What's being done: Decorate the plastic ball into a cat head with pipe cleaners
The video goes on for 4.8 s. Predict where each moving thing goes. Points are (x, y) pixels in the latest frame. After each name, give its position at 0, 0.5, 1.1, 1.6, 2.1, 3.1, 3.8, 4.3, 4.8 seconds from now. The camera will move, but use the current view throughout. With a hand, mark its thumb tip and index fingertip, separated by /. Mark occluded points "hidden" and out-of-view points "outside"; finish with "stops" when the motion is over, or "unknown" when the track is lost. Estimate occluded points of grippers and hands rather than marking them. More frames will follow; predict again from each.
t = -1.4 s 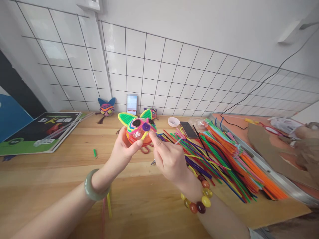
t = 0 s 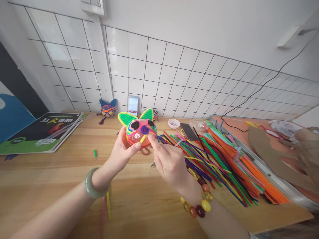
plastic ball cat head with green ears: (139, 131) (141, 131) (142, 131) (142, 131) (143, 131) (140, 134) (141, 137) (140, 137) (138, 137)
left hand: (141, 143)/(138, 130) (141, 143)/(141, 130) (141, 142)/(143, 130) (141, 143)/(141, 129) (141, 143)/(142, 128) (142, 135)/(142, 132) (140, 133)/(145, 136) (140, 133)/(144, 134) (139, 129)/(143, 135)
right hand: (158, 149)/(148, 132) (160, 148)/(147, 134) (160, 149)/(150, 133) (160, 148)/(150, 132) (161, 147)/(151, 130) (155, 149)/(142, 137) (150, 148)/(144, 138) (152, 150)/(143, 140) (152, 151)/(140, 138)

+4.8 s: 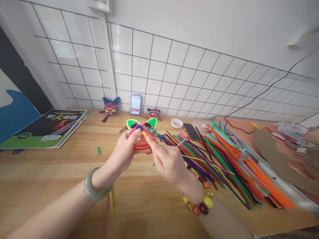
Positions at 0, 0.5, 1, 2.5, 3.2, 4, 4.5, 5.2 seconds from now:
plastic ball cat head with green ears: (142, 135) (142, 135) (141, 134) (145, 129) (145, 129) (146, 130) (147, 131) (144, 130)
long yellow pipe cleaner: (144, 133) (146, 136) (145, 135) (150, 131) (154, 138) (155, 141) (152, 144) (156, 152)
left hand: (143, 128)/(147, 134) (143, 128)/(147, 135) (143, 128)/(147, 133) (144, 135)/(148, 127) (148, 139)/(148, 126) (150, 144)/(147, 129) (151, 146)/(146, 128) (146, 144)/(144, 124)
right hand: (155, 149)/(145, 136) (155, 150)/(146, 141) (157, 149)/(146, 141) (162, 146)/(151, 134) (160, 145)/(156, 136) (159, 149)/(156, 141) (159, 151)/(154, 147) (159, 157)/(153, 145)

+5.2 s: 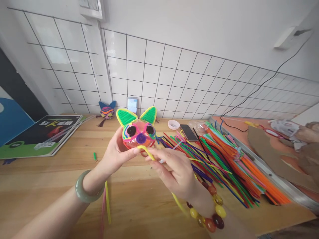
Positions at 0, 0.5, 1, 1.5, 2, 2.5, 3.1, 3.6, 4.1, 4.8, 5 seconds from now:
plastic ball cat head with green ears: (139, 133) (131, 132) (135, 136) (141, 134) (139, 133) (138, 133) (139, 134) (146, 140) (145, 139) (138, 134) (139, 134)
long yellow pipe cleaner: (151, 156) (153, 170) (152, 172) (160, 159) (154, 163) (153, 175) (160, 168) (159, 157) (160, 164) stops
white hot glue gun: (161, 160) (167, 159) (175, 144) (191, 146) (175, 145) (173, 152) (194, 149) (185, 154) (181, 160) (185, 159) (181, 163)
left hand: (141, 148)/(139, 127) (127, 150)/(132, 121) (130, 155)/(136, 125) (145, 147)/(143, 131) (145, 145)/(139, 129) (145, 145)/(137, 129) (143, 148)/(140, 129) (153, 154)/(145, 135) (151, 154)/(144, 134) (142, 150)/(139, 128) (144, 150)/(139, 128)
right hand: (154, 160)/(147, 149) (174, 157)/(178, 166) (177, 149)/(179, 153) (182, 154)/(180, 155) (168, 157)/(162, 156) (165, 165)/(157, 163) (180, 156)/(175, 158) (172, 164)/(164, 157) (171, 171)/(160, 171) (175, 163)/(175, 153) (176, 166)/(176, 151)

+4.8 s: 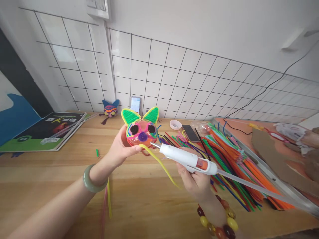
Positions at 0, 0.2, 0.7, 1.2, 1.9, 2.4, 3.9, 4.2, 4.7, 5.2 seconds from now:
plastic ball cat head with green ears: (141, 132) (142, 132) (142, 133) (142, 133) (142, 133) (142, 133) (125, 119) (116, 115) (130, 122) (136, 128)
long yellow pipe cleaner: (161, 164) (160, 165) (163, 165) (164, 165) (165, 164) (165, 165) (149, 143) (149, 138) (161, 152) (148, 138)
white hot glue gun: (186, 159) (182, 162) (179, 165) (180, 165) (179, 166) (180, 166) (167, 173) (160, 171) (152, 173) (152, 173)
left hand: (144, 148)/(142, 127) (146, 148)/(141, 127) (147, 150)/(142, 127) (147, 150)/(142, 127) (147, 150)/(141, 128) (147, 149)/(142, 127) (128, 129)/(125, 113) (121, 122)/(118, 107) (133, 132)/(131, 117) (143, 139)/(139, 123)
right hand: (177, 163)/(176, 153) (177, 166)/(177, 151) (177, 166)/(176, 152) (178, 167)/(177, 153) (178, 166)/(177, 152) (179, 166)/(178, 153) (171, 168)/(174, 178) (160, 169)/(168, 174) (181, 134)/(179, 136) (153, 143)/(149, 143)

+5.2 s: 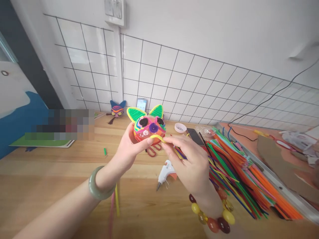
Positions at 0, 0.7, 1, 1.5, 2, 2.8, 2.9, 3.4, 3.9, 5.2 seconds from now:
long yellow pipe cleaner: (160, 138) (158, 136) (157, 136) (156, 137) (156, 136) (156, 135) (155, 136) (154, 135) hidden hidden
left hand: (156, 139)/(150, 124) (157, 140)/(154, 124) (157, 140)/(154, 123) (157, 140)/(154, 124) (158, 139)/(155, 126) (157, 139)/(155, 126) (154, 136)/(156, 127) (155, 133)/(157, 129) (151, 131)/(153, 130) (152, 131)/(156, 132)
right hand: (166, 143)/(162, 143) (170, 144)/(160, 139) (169, 145)/(159, 138) (169, 145)/(159, 138) (169, 144)/(160, 136) (169, 144)/(160, 134) (170, 145)/(159, 134) (165, 144)/(156, 135) (161, 144)/(150, 134) (159, 144)/(152, 136)

